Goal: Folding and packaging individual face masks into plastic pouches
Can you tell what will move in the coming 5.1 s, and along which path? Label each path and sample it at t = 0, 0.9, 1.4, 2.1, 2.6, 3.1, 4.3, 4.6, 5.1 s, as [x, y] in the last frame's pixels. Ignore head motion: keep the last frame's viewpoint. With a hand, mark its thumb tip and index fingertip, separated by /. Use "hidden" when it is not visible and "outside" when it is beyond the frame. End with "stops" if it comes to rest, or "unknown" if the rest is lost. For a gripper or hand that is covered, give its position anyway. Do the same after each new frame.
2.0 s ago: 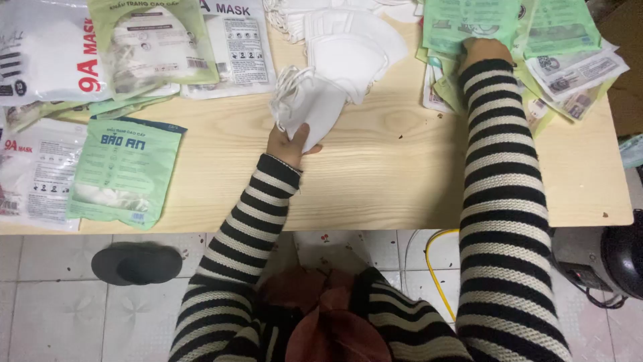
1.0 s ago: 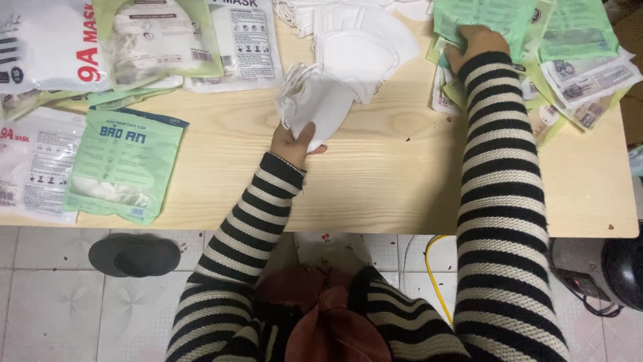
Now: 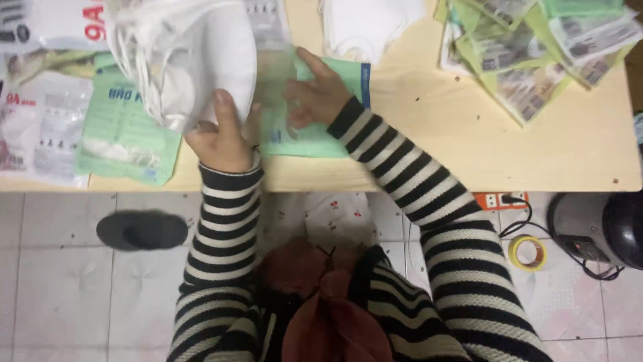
bundle of white masks: [189, 62] [428, 111] [424, 114] [355, 128] [345, 128] [308, 130] hidden hidden hidden
green Bao An pouch: [313, 109] [304, 116] [298, 120] [297, 116] [293, 117] [322, 124] [43, 145] [61, 111] [62, 118]
left hand: [220, 91]/[204, 82] [371, 111]/[352, 80] [351, 132]/[347, 108] [342, 134]/[340, 125] [315, 116]/[323, 105] [368, 158]/[375, 135] [30, 164]/outside [51, 144]/[1, 169] [318, 23]/[308, 14]
right hand: [285, 86]/[300, 51] [435, 112]/[435, 97] [430, 114]/[435, 92] [363, 130]/[360, 107] [356, 131]/[352, 122] [338, 143]/[336, 129] [334, 129]/[323, 115] [364, 94]/[357, 90] [367, 31]/outside

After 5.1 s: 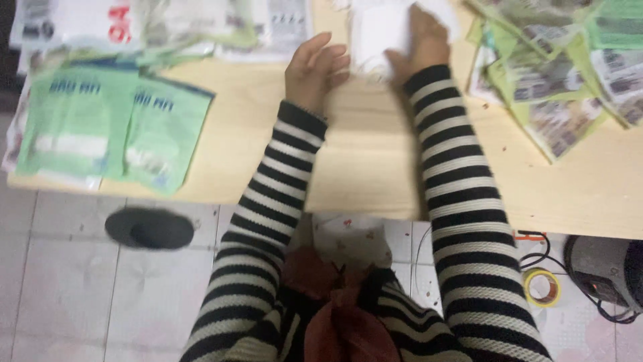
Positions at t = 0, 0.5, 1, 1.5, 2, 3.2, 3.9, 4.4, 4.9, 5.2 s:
stack of white folded masks: [382, 35] [380, 35] [356, 78] [354, 89] [337, 77] [348, 80] [350, 82] [345, 81] [349, 86] [350, 89]
white folded mask: hidden hidden [388, 27] [382, 35] [384, 52] hidden hidden hidden hidden hidden
white folded mask: hidden hidden hidden hidden hidden hidden hidden hidden [380, 33] [394, 41]
left hand: [339, 48]/[330, 36] [319, 52]/[327, 48] [328, 56]/[340, 55] [331, 63]/[343, 69] [312, 54]/[319, 66] [312, 52]/[329, 52] [327, 63]/[329, 52] [325, 61]/[328, 58] [325, 66]/[335, 59] [325, 67]/[338, 60]
right hand: [388, 54]/[413, 6] [397, 39]/[398, 39] [361, 72]/[370, 63] [389, 54]/[418, 14] [397, 42]/[405, 41] [360, 64]/[369, 65] [365, 65]/[371, 64] [362, 68]/[368, 66] [387, 47]/[403, 19] [413, 36]/[418, 22]

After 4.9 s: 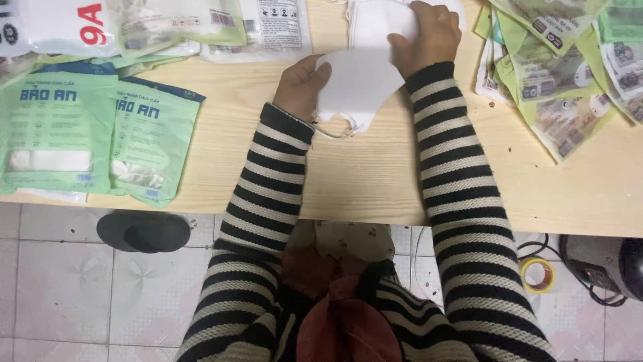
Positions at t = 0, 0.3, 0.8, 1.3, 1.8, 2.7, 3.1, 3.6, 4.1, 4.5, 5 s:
stack of white folded masks: [355, 86] [356, 90] [353, 94] [352, 94] [364, 104] [349, 96] [339, 87] [355, 101] [359, 103] [341, 86] [332, 79]
white folded mask: [387, 22] [403, 33] [408, 65] [436, 44] [372, 103] hidden hidden hidden hidden hidden hidden
white folded mask: hidden hidden hidden hidden [403, 49] [409, 59] [424, 54] [369, 99] hidden hidden hidden
white folded mask: hidden hidden hidden hidden hidden hidden hidden [402, 49] [402, 49] [404, 55] [426, 68]
left hand: [328, 65]/[339, 56] [329, 67]/[342, 58] [329, 69]/[343, 66] [327, 69]/[342, 70] [338, 74]/[354, 77] [320, 67]/[334, 75] [314, 60]/[324, 68] [331, 68]/[349, 64] [344, 82]/[355, 66] [305, 61]/[317, 57] [301, 57]/[308, 42]
right hand: [393, 38]/[413, 7] [425, 28]/[432, 12] [427, 54]/[432, 58] [485, 32]/[482, 36] [390, 77]/[399, 80] [411, 74]/[441, 36] [466, 30]/[474, 36] [383, 78]/[393, 79] [375, 78]/[385, 83] [397, 74]/[427, 36] [450, 41]/[459, 40]

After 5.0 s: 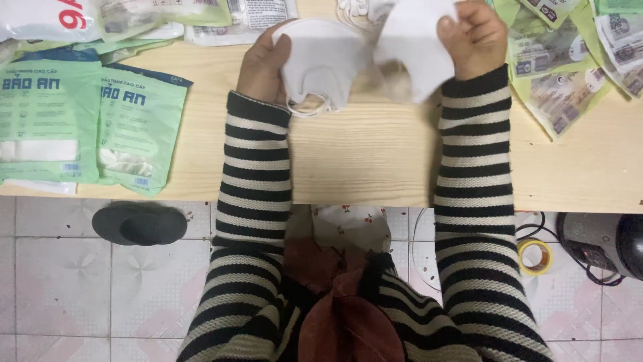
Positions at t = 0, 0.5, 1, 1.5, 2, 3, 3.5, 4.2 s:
stack of white folded masks: [321, 60] [345, 80] [300, 37] [301, 40] [334, 65] [343, 78] stops
white folded mask: [417, 45] [352, 78] hidden hidden hidden hidden hidden hidden
left hand: [288, 38]/[295, 22] [322, 45]/[336, 35] [269, 24]/[276, 5] [266, 25]/[267, 1] [303, 43]/[308, 28] [323, 56]/[332, 43] [312, 49]/[320, 35] [309, 44]/[320, 32]
right hand: [441, 16]/[451, 15] [361, 56]/[371, 58] [390, 22]/outside [390, 22]/[390, 27] [422, 19]/[425, 23] [366, 44]/[370, 46] [399, 36]/outside [365, 49]/[370, 49]

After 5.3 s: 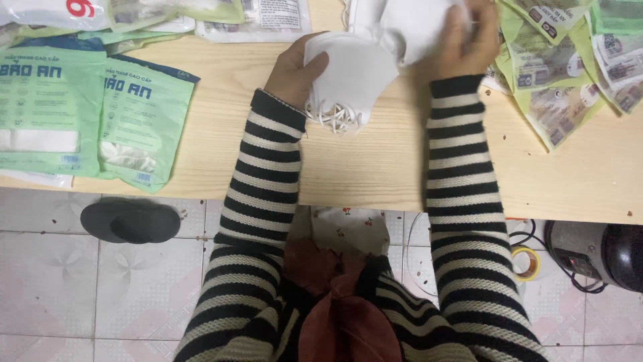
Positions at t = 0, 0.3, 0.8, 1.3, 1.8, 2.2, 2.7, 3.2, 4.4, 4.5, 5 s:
stack of white folded masks: [349, 76] [340, 81] [350, 80] [353, 81] [361, 93] [353, 86] [348, 88] [361, 81] [363, 87] stops
white folded mask: [420, 25] [390, 53] [355, 77] hidden hidden hidden hidden hidden hidden hidden hidden
white folded mask: hidden hidden [387, 19] [387, 19] [387, 18] [409, 22] [381, 63] [367, 73] hidden hidden hidden
left hand: [327, 55]/[332, 36] [324, 51]/[332, 38] [327, 42]/[340, 41] [323, 50]/[334, 43] [333, 69]/[349, 61] [329, 70]/[342, 66] [326, 38]/[343, 59] [328, 45]/[345, 63] [339, 56]/[349, 63] [340, 58]/[340, 71] [342, 60]/[322, 81]
right hand: [462, 7]/[460, 16] [411, 38]/[419, 36] [374, 56]/[384, 62] [408, 21]/[411, 25] [386, 38]/outside [438, 0]/outside [410, 44]/[419, 44] [396, 52]/[404, 52] outside [393, 6]/outside [384, 19]/outside

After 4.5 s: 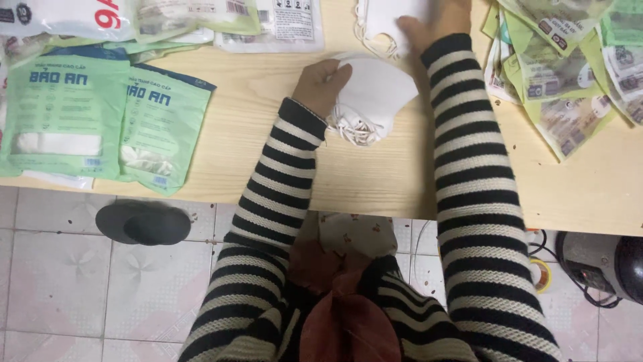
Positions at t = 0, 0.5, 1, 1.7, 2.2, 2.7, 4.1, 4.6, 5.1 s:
white folded mask: [390, 20] [393, 17] [432, 23] [379, 76] hidden hidden hidden hidden hidden
white folded mask: hidden hidden hidden hidden [384, 15] [405, 17] hidden hidden hidden
left hand: [350, 67]/[350, 78] [352, 68]/[333, 88] [352, 68]/[356, 61] [350, 57]/[363, 53] [345, 65]/[356, 62] [345, 64]/[355, 69] [345, 63]/[355, 61] [346, 71]/[357, 68] [348, 70]/[358, 68]
right hand: [403, 16]/outside [394, 29]/[424, 7] [438, 18]/[452, 8] [382, 87]/[393, 72] [401, 16]/outside outside [472, 4]/[439, 36] [403, 0]/outside outside

